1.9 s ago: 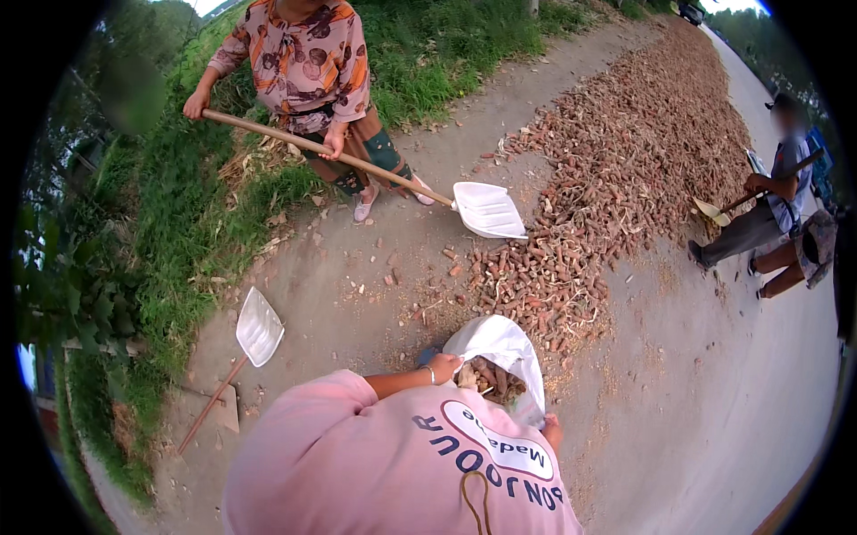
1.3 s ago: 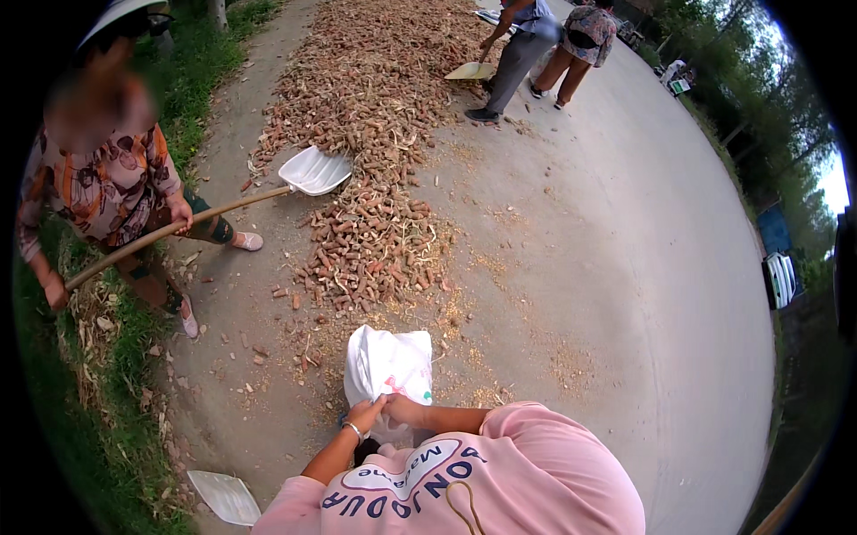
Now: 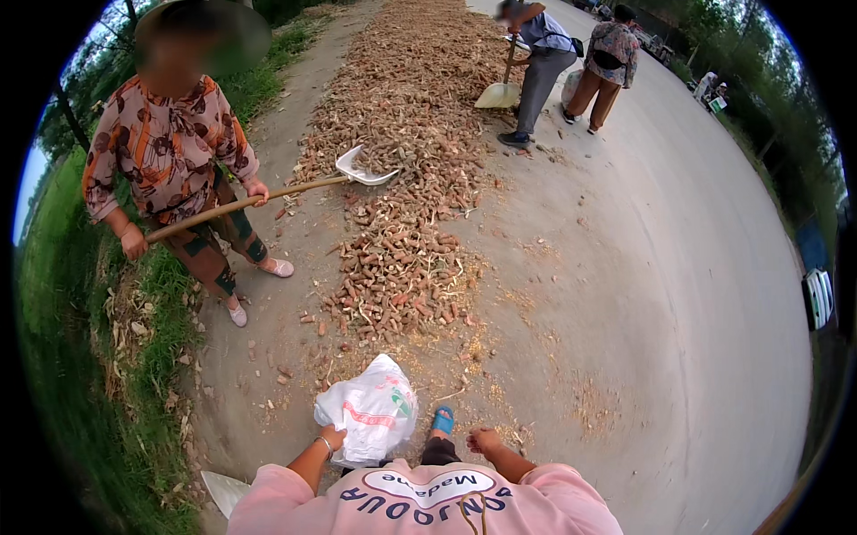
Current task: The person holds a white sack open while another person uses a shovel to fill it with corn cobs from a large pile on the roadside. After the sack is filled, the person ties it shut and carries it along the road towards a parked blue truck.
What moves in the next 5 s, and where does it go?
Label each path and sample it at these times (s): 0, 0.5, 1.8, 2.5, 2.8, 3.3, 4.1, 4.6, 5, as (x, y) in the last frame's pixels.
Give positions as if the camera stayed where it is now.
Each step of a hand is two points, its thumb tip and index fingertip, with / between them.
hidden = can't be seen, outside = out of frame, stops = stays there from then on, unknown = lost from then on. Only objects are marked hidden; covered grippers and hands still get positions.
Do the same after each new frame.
white woven sack with red and green print: (368, 412) (326, 403) (308, 423) (295, 418) (304, 410) (321, 395) (308, 380) (314, 383) (325, 379)
left hand: (346, 431)/(335, 428) (280, 428)/(287, 430) (285, 447)/(283, 439) (307, 403)/(318, 413) (285, 438)/(293, 443) (285, 416)/(296, 421) (269, 389)/(278, 390) (275, 391)/(280, 393) (290, 380)/(294, 379)
right hand: (472, 431)/(470, 433) (413, 430)/(413, 434) (383, 446)/(389, 447) (323, 420)/(327, 418) (334, 416)/(343, 415) (335, 410)/(340, 405) (350, 361)/(343, 361) (369, 359)/(353, 357) (393, 353)/(377, 353)

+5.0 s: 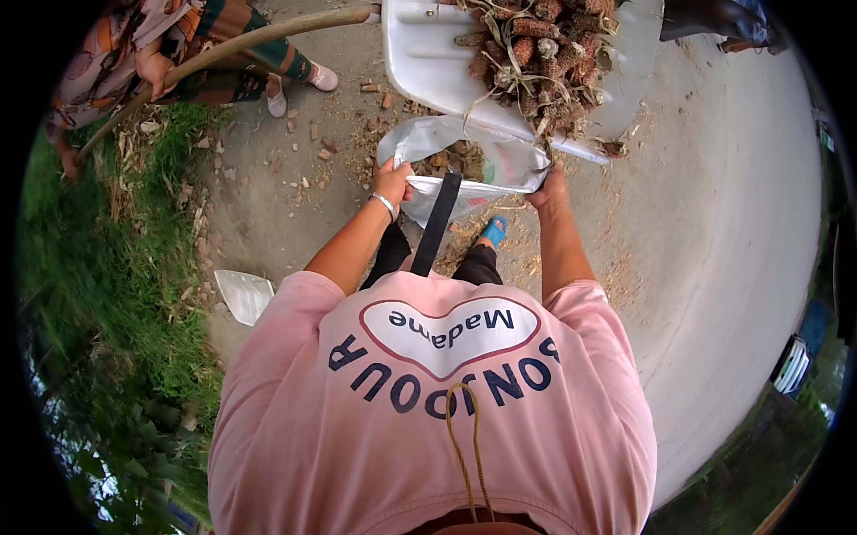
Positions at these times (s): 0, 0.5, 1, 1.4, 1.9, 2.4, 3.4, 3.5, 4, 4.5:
white woven sack with red and green print: (458, 167) (443, 172) (438, 183) (426, 206) (427, 195) (430, 183) (427, 176) (424, 176) (457, 173) (460, 166)
left hand: (409, 163)/(412, 162) (398, 145)/(405, 138) (379, 150)/(386, 144) (371, 162)/(378, 162) (370, 175)/(377, 178) (366, 171)/(371, 172) (375, 184)/(383, 180) (375, 181)/(382, 177) (416, 191)/(421, 190) (404, 157)/(423, 169)
right hand: (553, 159)/(531, 150) (562, 170)/(539, 158) (543, 176)/(523, 167) (523, 195)/(507, 188) (510, 185)/(497, 181) (512, 192)/(494, 187) (421, 192)/(420, 179) (424, 210)/(418, 193) (457, 166)/(458, 159) (416, 177)/(416, 166)

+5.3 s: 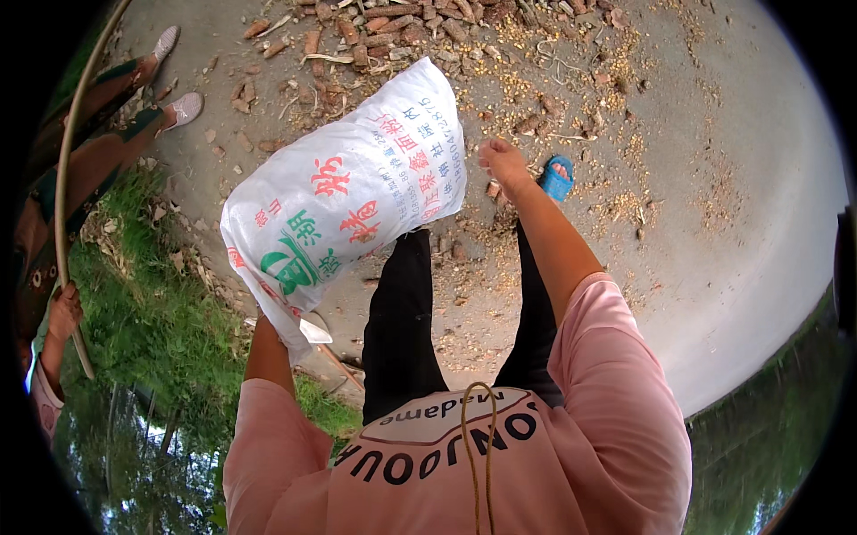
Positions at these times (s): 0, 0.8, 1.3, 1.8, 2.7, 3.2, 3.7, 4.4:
white woven sack with red and green print: (348, 194) (478, 320) hidden hidden hidden hidden hidden hidden
left hand: (253, 272)/(276, 258) (252, 422)/(273, 388) unknown
right hand: (481, 148)/(482, 148) (690, 264)/(671, 252) unknown

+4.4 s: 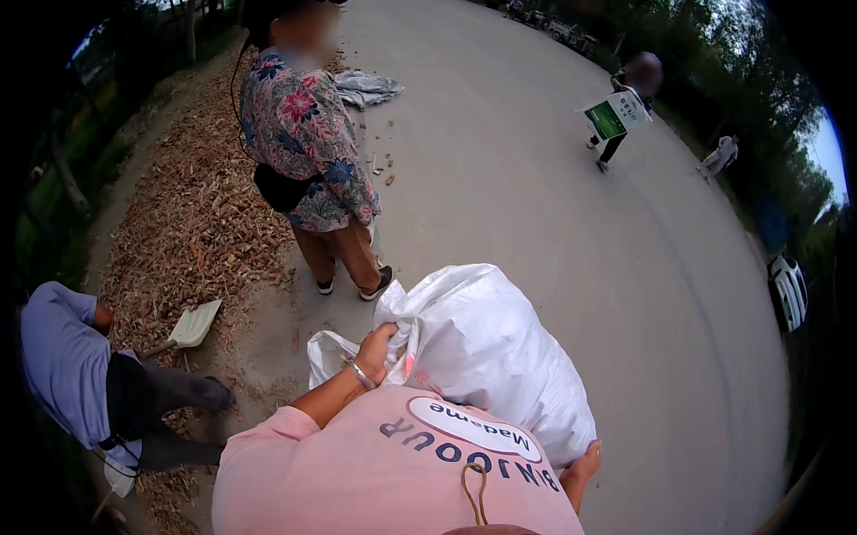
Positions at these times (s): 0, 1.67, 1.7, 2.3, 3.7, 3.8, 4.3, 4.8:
white woven sack with red and green print: (489, 361) (475, 51) (475, 50) (459, 29) (416, 6) (415, 5) (403, 3) outside
left hand: (395, 330)/(407, 330) (453, 45)/(456, 45) (453, 44)/(455, 44) (440, 27)/(442, 27) (402, 6)/(403, 6) (401, 5)/(402, 5) (390, 4)/(391, 4) outside
right hand: (602, 441)/(588, 436) (525, 60)/(524, 67) (523, 58)/(522, 66) (492, 34)/(491, 38) (438, 8)/(439, 11) (436, 6)/(436, 9) (421, 3)/(420, 5) (414, 0)/(412, 2)

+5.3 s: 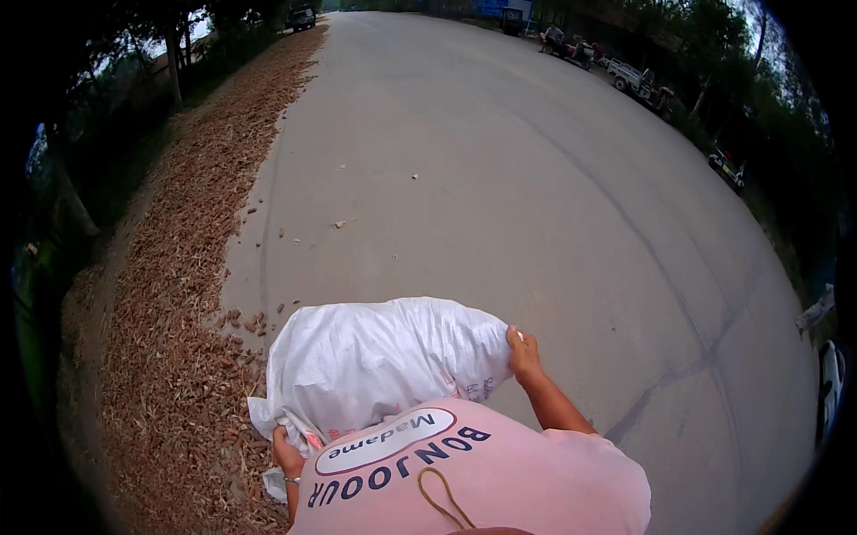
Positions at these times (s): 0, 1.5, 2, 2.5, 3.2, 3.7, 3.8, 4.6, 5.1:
white woven sack with red and green print: (386, 358) (335, 89) (335, 68) (340, 54) (343, 47) (346, 42) (345, 41) (348, 34) (349, 31)
left hand: (282, 422)/(290, 419) (307, 96)/(310, 95) (312, 75)/(314, 75) (322, 58)/(324, 58) (327, 52)/(329, 52) (332, 46)/(334, 46) (332, 44)/(334, 45) (337, 36)/(338, 37) (339, 33)/(340, 34)
right hand: (513, 330)/(508, 346) (381, 83)/(381, 89) (369, 62)/(368, 66) (369, 50)/(369, 54) (365, 43)/(364, 46) (365, 39)/(365, 41) (364, 38)/(363, 40) (363, 32)/(363, 34) (362, 29)/(362, 31)

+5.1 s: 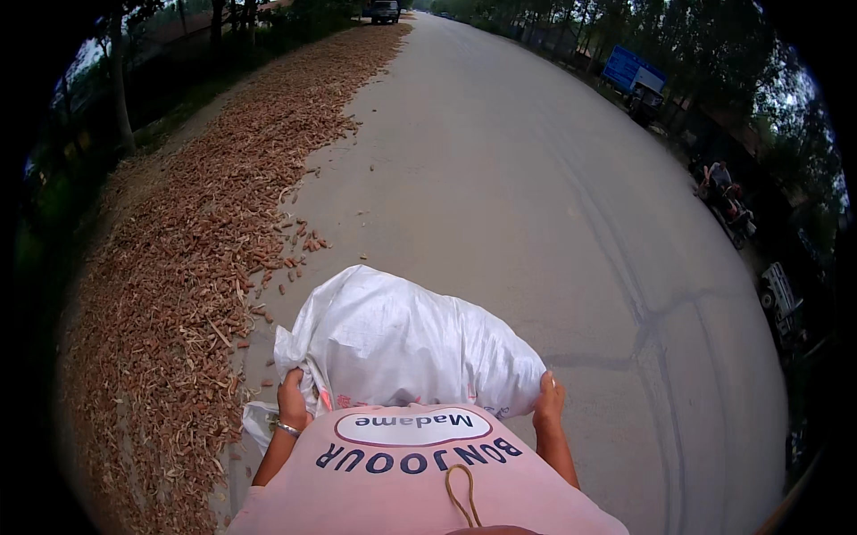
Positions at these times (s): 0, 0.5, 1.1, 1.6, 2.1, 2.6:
white woven sack with red and green print: (408, 345) (432, 158) (435, 82) (435, 54) outside (308, 16)
left hand: (299, 371)/(312, 370) (367, 166)/(372, 169) (401, 80)/(404, 81) (409, 54)/(411, 56) outside (293, 17)/(294, 18)
right hand: (548, 372)/(534, 377) (513, 174)/(506, 182) (488, 94)/(486, 101) (475, 58)/(473, 64) outside/(445, 1) (333, 13)/(332, 16)

